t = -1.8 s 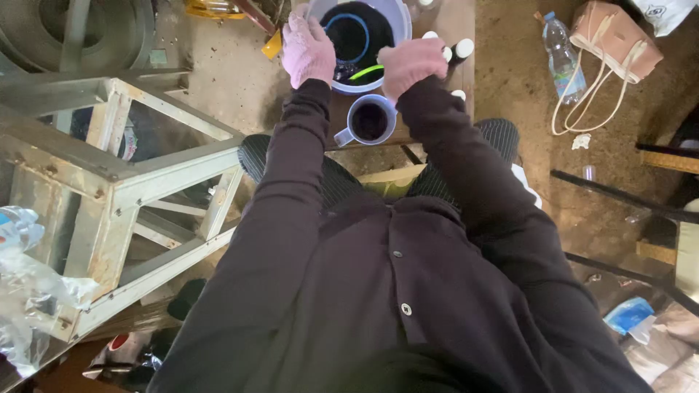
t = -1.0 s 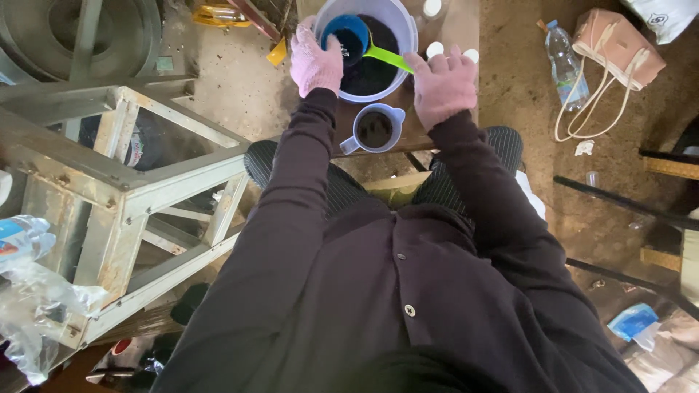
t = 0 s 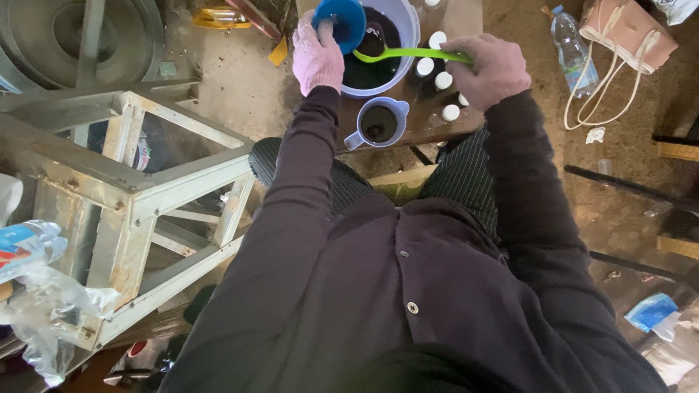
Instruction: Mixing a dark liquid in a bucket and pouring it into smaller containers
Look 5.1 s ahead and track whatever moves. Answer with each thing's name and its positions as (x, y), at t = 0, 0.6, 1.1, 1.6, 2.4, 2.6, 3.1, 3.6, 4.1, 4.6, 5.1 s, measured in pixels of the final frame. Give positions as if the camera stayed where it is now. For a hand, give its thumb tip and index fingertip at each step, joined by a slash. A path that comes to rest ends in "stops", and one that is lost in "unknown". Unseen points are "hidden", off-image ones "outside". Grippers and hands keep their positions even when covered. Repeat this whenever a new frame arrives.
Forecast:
blue plastic funnel: (339, 24) (338, 26) (335, 30) (331, 29) (330, 49) (321, 91) (346, 135) (362, 134) (360, 132) (355, 132) (364, 132)
green plastic ladle: (406, 52) (420, 51) (434, 48) (470, 42) (516, 70) (509, 72) (489, 67) (487, 68) (497, 73) (426, 73) (409, 76)
left hand: (323, 22)/(314, 12) (323, 20)/(311, 14) (320, 21)/(305, 13) (317, 23)/(302, 13) (317, 45)/(307, 32) (311, 90)/(302, 79) (343, 130)/(326, 130) (361, 127)/(343, 129) (359, 126)/(342, 128) (352, 128)/(345, 131) (363, 132)/(355, 133)
right hand: (451, 58)/(443, 49) (483, 89)/(479, 80) (493, 92)/(486, 86) (498, 89)/(502, 77) (534, 106)/(540, 86) (516, 107)/(522, 86) (480, 117)/(492, 89) (474, 119)/(483, 90) (497, 104)/(509, 79) (442, 114)/(445, 87) (413, 125)/(416, 95)

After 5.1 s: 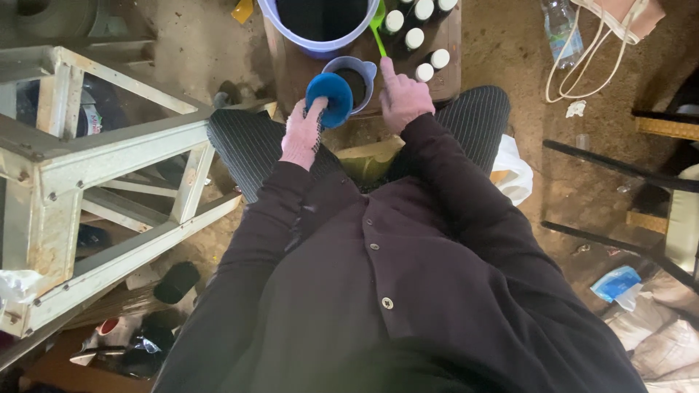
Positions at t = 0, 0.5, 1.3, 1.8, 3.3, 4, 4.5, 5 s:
blue plastic funnel: (329, 99) (337, 92) (332, 90) (347, 85) stops
green plastic ladle: (378, 35) (377, 37) (372, 43) (375, 53) (375, 43) (377, 44) (378, 46) (396, 10)
left hand: (322, 97)/(317, 99) (334, 94)/(326, 95) (334, 93)/(319, 97) (345, 94)/(323, 87) outside outside outside outside
right hand: (383, 92)/(385, 58) (378, 105)/(379, 67) (367, 115)/(373, 73) (378, 104)/(386, 86) (373, 119)/(372, 105) (358, 102)/(373, 99) (375, 92)/(380, 91) (409, 70)/(415, 68)

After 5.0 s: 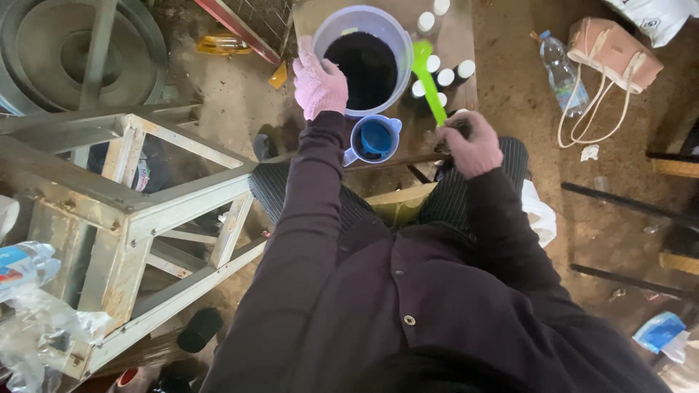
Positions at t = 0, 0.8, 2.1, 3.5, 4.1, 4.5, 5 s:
green plastic ladle: (429, 83) (382, 85) hidden (363, 65) (372, 62) (365, 62) (363, 53)
left hand: (323, 64)/(300, 44) (321, 68)/(306, 46) (316, 67)/(311, 59) (322, 44)/(317, 48) stops
right hand: (442, 129)/(446, 127) (405, 93)/(408, 87) (359, 79)/(369, 74) (356, 69)/(363, 59) (352, 41)/(368, 50) (356, 41)/(371, 51) (352, 53)/(370, 55)

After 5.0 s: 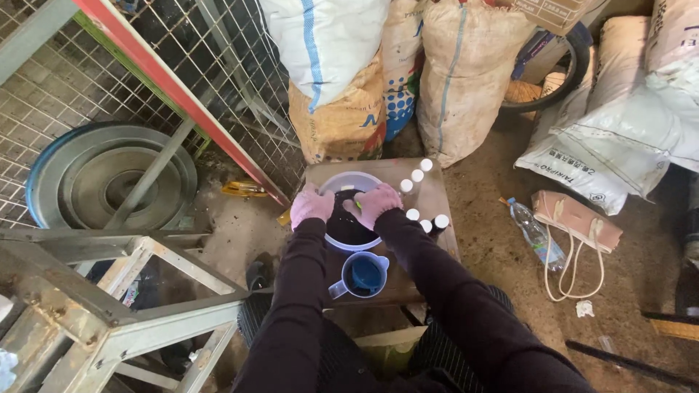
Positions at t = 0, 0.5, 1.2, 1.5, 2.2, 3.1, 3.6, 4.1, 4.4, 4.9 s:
green plastic ladle: (356, 204) (357, 210) (360, 211) (361, 210) (358, 214) (359, 208) (360, 203) (372, 196) (378, 193) (383, 190)
right hand: (347, 203)/(362, 206) (348, 213)/(356, 210) (355, 203)/(361, 206) (349, 211)/(359, 211) (352, 214)/(356, 211) (352, 202)/(360, 209) (351, 189)/(363, 200) (362, 176)/(370, 190) (365, 177)/(373, 189) (371, 179)/(372, 187)

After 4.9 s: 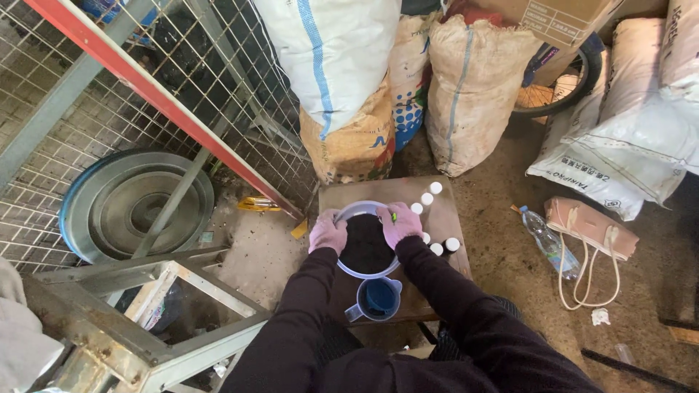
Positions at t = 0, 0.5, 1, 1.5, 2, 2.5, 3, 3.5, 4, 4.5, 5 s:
green plastic ladle: (393, 217) (393, 217) (393, 218) (398, 218) (390, 232) (380, 231) (374, 229) (374, 239) (373, 242) (377, 236) (372, 239)
right hand: (381, 208)/(382, 214) (380, 210)/(383, 214) (381, 211)/(387, 218) (386, 207)/(390, 216) (388, 203)/(389, 221) (368, 224)/(380, 230) (360, 228)/(375, 230) (358, 236)/(373, 241) (355, 241)/(370, 241) (358, 233)/(371, 234) (360, 236)/(374, 238)

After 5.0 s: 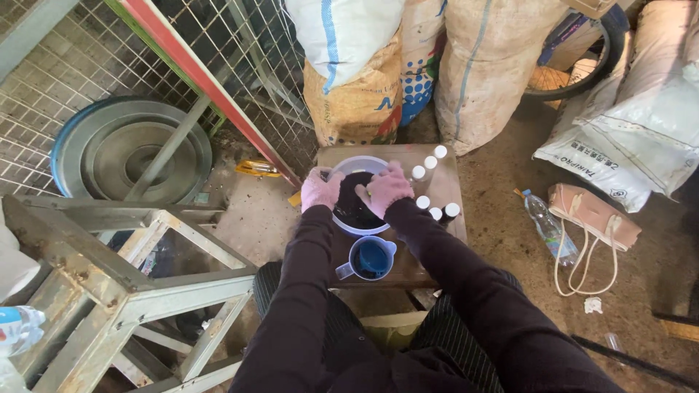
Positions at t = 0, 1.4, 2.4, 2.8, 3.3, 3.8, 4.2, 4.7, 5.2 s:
right hand: (356, 188)/(370, 193) (358, 194)/(372, 196) (359, 197)/(368, 192) (357, 204)/(367, 197) (356, 181)/(377, 197) stops

